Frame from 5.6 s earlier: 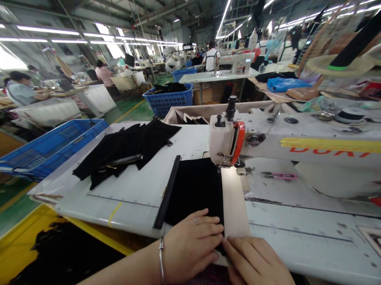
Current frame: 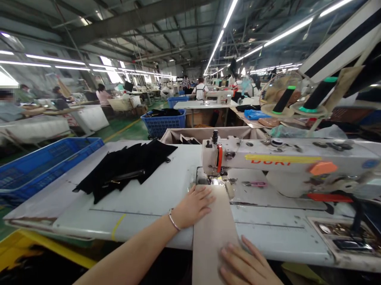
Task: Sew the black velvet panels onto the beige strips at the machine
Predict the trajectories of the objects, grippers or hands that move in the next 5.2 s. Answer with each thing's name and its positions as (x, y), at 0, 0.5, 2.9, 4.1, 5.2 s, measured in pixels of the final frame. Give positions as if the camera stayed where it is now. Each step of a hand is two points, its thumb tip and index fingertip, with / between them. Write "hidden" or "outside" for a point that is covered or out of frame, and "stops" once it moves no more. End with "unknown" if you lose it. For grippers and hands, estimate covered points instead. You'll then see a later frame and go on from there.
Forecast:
black velvet panel with zipper: (104, 169) (104, 169) hidden (190, 238) (188, 234)
beige strip: (214, 237) (212, 226) (227, 226) stops
left hand: (210, 212)/(217, 199) (210, 199)/(216, 191) unknown

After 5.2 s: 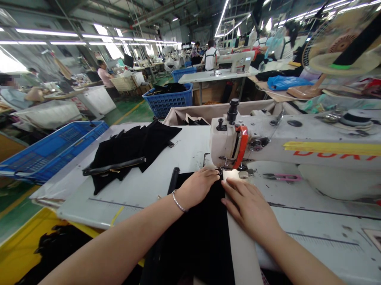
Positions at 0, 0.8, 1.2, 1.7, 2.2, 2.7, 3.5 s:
black velvet panel with zipper: (194, 226) (195, 219) (197, 213) (195, 193) (197, 174) (196, 160) (196, 147)
beige strip: (240, 234) (240, 226) (240, 218) (235, 198) (234, 185) (232, 179) (232, 174)
left hand: (215, 185)/(222, 181) (207, 284)/(223, 272) (220, 225)/(230, 205) (220, 243)/(228, 230) (215, 217)/(223, 216) (214, 193)/(221, 194) (214, 173)/(220, 176)
right hand: (226, 203)/(223, 186) outside/(231, 259) (247, 283)/(228, 258) (233, 247)/(223, 231) (231, 227)/(223, 211) (227, 207)/(222, 192) (224, 192)/(222, 177)

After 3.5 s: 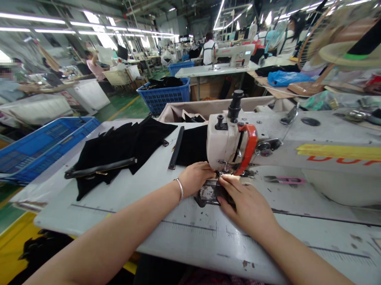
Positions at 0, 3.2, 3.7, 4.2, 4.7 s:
beige strip: hidden outside (229, 259) (225, 242) (222, 219)
left hand: (211, 176)/(217, 178) (259, 280)/(237, 204) (221, 218)/(231, 205) (216, 199)/(223, 187) (138, 168)/(147, 154)
right hand: (222, 197)/(220, 180) (351, 235)/(348, 209) (254, 272)/(230, 256) (243, 242)/(223, 227) (238, 215)/(223, 201)

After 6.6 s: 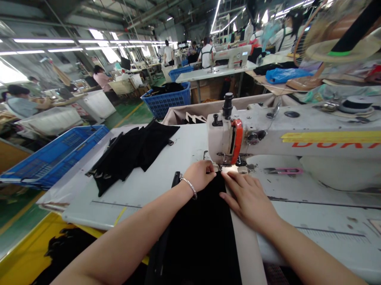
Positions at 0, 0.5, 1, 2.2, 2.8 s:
black velvet panel with zipper: (198, 230) (196, 227) (195, 224) (196, 202) (195, 173)
beige strip: (245, 236) (244, 234) (244, 234) (239, 209) (234, 185)
left hand: (214, 174)/(213, 174) (218, 179)/(220, 179) (217, 180)/(221, 178) (220, 225)/(229, 206) (218, 215)/(224, 212)
right hand: (224, 195)/(223, 174) (224, 196)/(222, 179) (225, 195)/(222, 178) (240, 269)/(230, 247) (233, 230)/(224, 212)

